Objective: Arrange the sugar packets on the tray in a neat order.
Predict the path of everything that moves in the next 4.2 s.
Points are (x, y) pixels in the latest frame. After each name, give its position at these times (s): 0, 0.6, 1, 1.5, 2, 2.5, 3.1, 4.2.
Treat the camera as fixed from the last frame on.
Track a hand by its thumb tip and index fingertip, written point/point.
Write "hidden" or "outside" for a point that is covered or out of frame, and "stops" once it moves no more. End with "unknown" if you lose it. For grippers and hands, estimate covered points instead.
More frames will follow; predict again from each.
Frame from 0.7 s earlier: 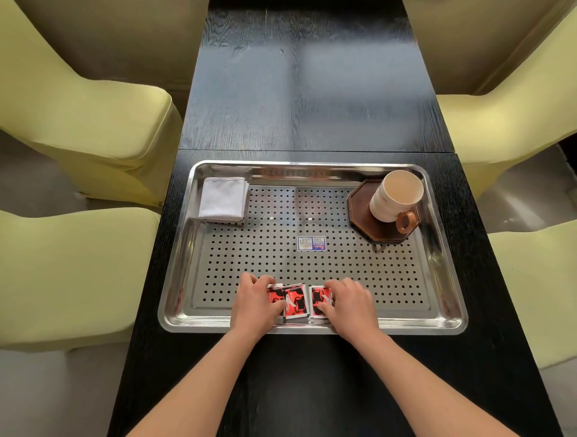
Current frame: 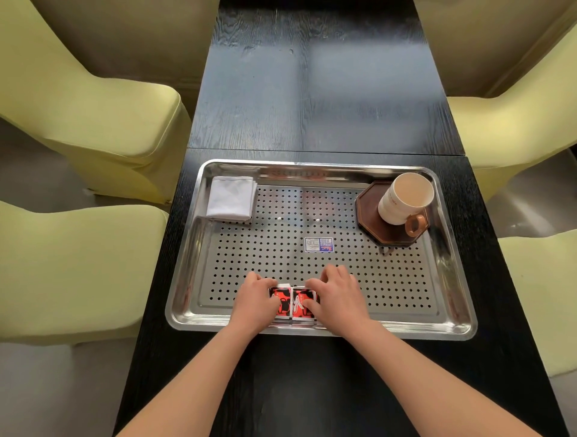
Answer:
left hand: (274, 292)/(274, 276) (277, 294)/(277, 275) (282, 296)/(280, 277) (265, 294)/(272, 276) (281, 311)/(277, 282) (273, 300)/(274, 279) (273, 300)/(275, 283) (274, 306)/(270, 281)
right hand: (301, 299)/(304, 281) (297, 302)/(301, 281) (292, 295)/(297, 278) (289, 290)/(288, 281) (325, 300)/(329, 290) (325, 296)/(326, 277) (324, 300)/(330, 281) (339, 307)/(339, 288)

